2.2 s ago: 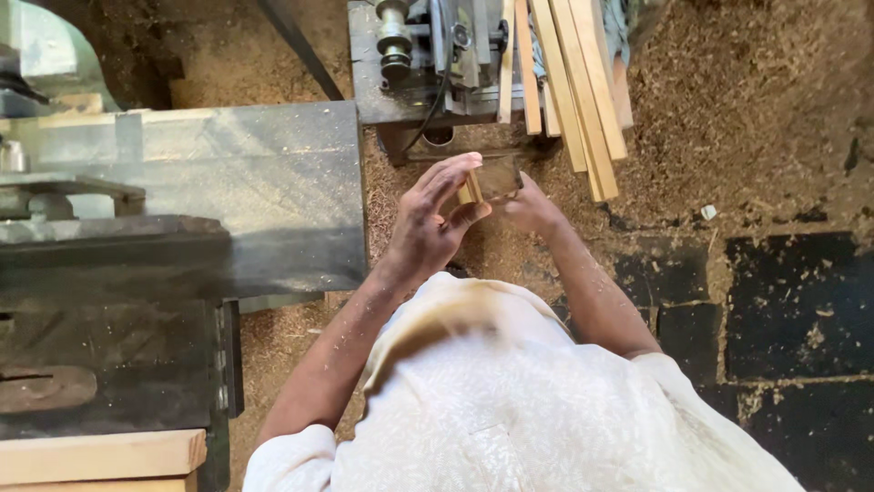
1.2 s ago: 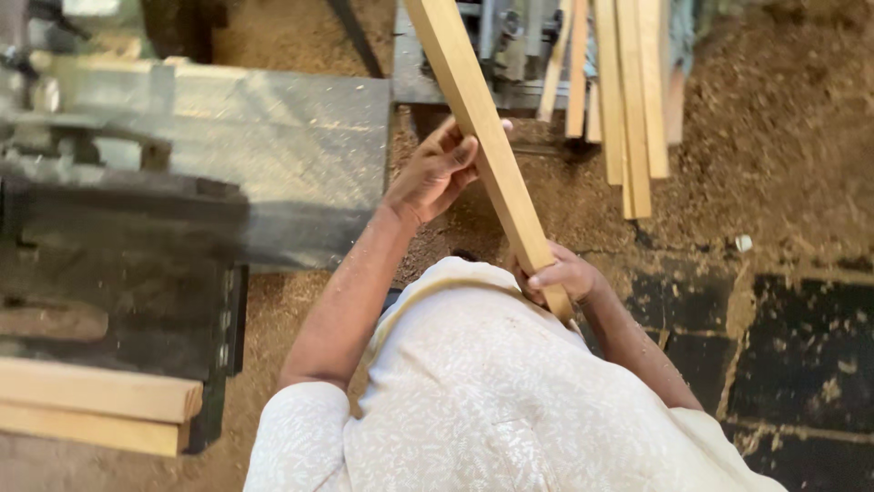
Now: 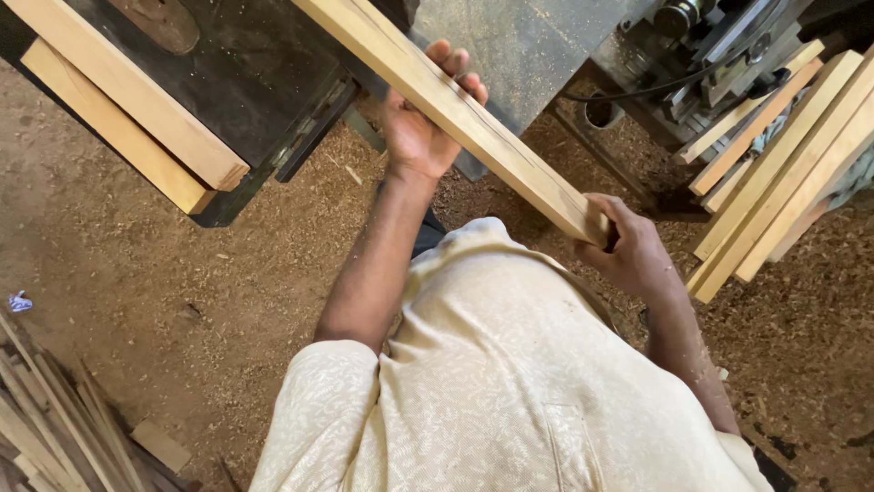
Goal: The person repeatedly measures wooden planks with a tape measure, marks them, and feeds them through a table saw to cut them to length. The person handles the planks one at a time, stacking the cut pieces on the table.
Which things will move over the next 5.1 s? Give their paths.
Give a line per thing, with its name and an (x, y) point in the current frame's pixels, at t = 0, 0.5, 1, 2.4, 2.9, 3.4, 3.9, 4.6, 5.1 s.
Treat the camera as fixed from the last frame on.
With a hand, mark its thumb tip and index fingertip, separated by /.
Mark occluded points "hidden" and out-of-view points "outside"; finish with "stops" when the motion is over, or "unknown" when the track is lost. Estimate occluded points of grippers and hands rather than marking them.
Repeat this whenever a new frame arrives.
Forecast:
long pale wooden plank: (437, 98) (440, 87) (431, 86) (449, 105) (449, 105) (449, 105) (456, 119) (447, 101) (447, 101)
green and white tape measure: hidden hidden hidden hidden hidden hidden hidden (356, 293) (455, 210)
left hand: (411, 63)/(446, 47) (391, 46)/(431, 28) (385, 65)/(409, 47) (404, 274)/(417, 272) (439, 246)/(439, 247) (425, 262)/(424, 264) (423, 264)/(421, 266) (361, 297)/(355, 276) (467, 222)/(457, 191)
right hand: (574, 248)/(583, 204) (578, 226)/(586, 191) (578, 218)/(560, 204) (530, 248)/(532, 246) (583, 267)/(582, 263) (559, 234)/(558, 222) (548, 252)/(555, 237) (603, 196)/(602, 189) (478, 207)/(464, 205)

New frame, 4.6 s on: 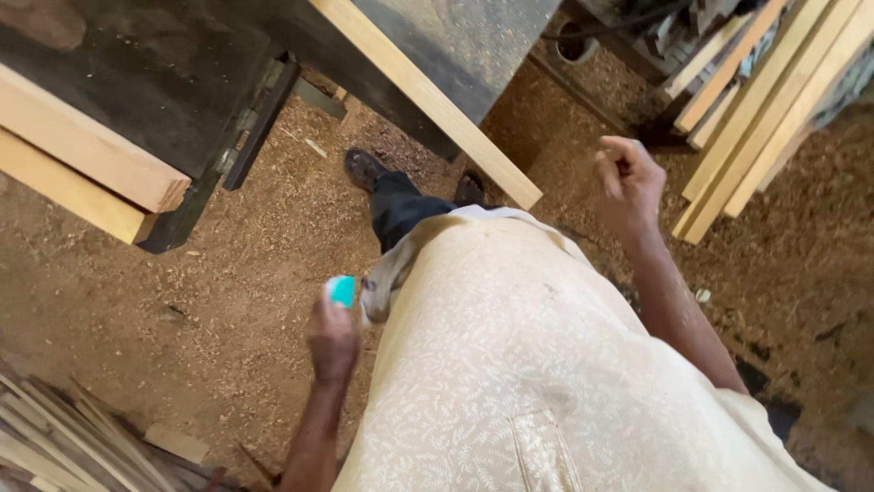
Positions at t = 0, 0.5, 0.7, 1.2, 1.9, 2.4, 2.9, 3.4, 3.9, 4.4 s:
long pale wooden plank: (403, 75) (403, 75) (403, 75) (419, 85) (417, 85) (626, 174) (752, 59) (739, 25) stops
green and white tape measure: (340, 292) (432, 205) (437, 237) (366, 242) (347, 248) (378, 220) (329, 244) (182, 286) (157, 246) (101, 264)
left hand: (345, 296)/(335, 274) (449, 215)/(433, 183) (443, 237)/(435, 213) (381, 223)/(369, 219) (367, 225)/(352, 208) (364, 201)/(378, 190) (333, 226)/(339, 224) (187, 255)/(194, 260) (188, 223)/(166, 234) (110, 244)/(98, 251)
right hand: (591, 157)/(588, 149) (459, 197)/(442, 194) (459, 212)/(458, 210) (503, 190)/(511, 137) (486, 199)/(499, 135) (581, 278)/(598, 264) (672, 96)/(742, 91) (458, 59)/(463, 39) (146, 217)/(97, 191) (112, 225)/(42, 202)

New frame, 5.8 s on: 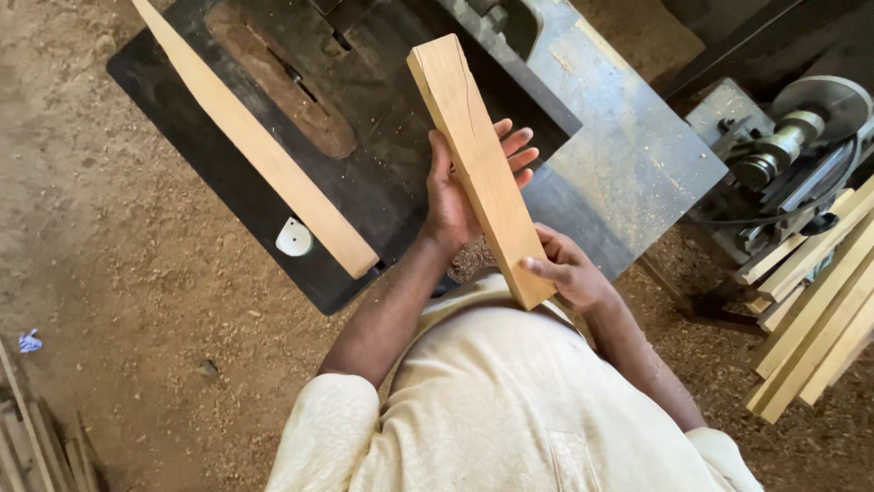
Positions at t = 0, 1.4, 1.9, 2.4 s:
short wide wooden plank: (481, 171) (515, 157) (469, 140) (474, 138)
left hand: (429, 134)/(500, 123) (505, 148)/(495, 131) (400, 101)/(450, 83) (438, 114)/(462, 107)
right hand: (522, 257)/(510, 226) (587, 213)/(538, 225) (547, 245)/(547, 206) (553, 237)/(562, 203)

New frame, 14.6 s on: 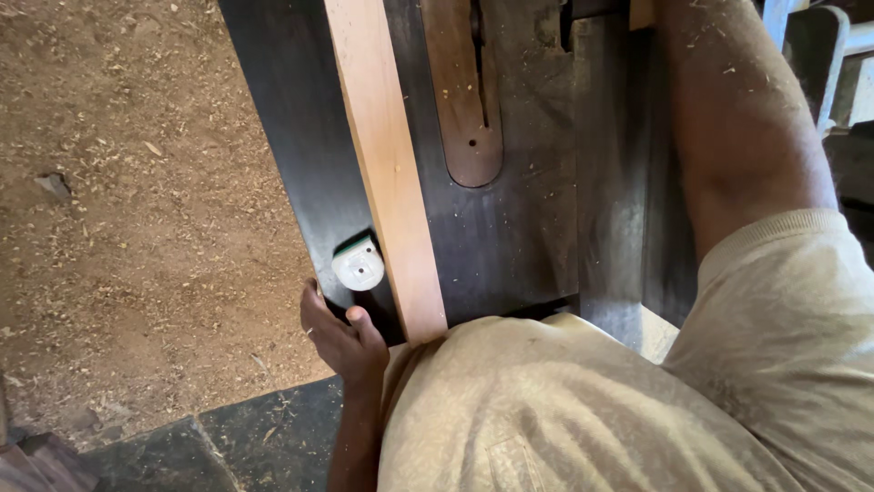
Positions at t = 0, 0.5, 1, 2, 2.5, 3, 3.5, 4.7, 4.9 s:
green and white tape measure: (358, 264) (358, 264) (358, 264) (358, 264) (358, 264) (358, 264) (358, 264) (357, 281) (330, 301)
short wide wooden plank: hidden hidden hidden (726, 478) (678, 401) (636, 378) (615, 327) (595, 272) (605, 289)
left hand: (354, 304)/(308, 284) (359, 301)/(310, 282) (358, 296)/(304, 278) (605, 353)/(620, 313) (691, 417)/(676, 367) (657, 378)/(648, 337) (591, 272)/(662, 291) (362, 269)/(318, 216) (349, 263)/(305, 245)

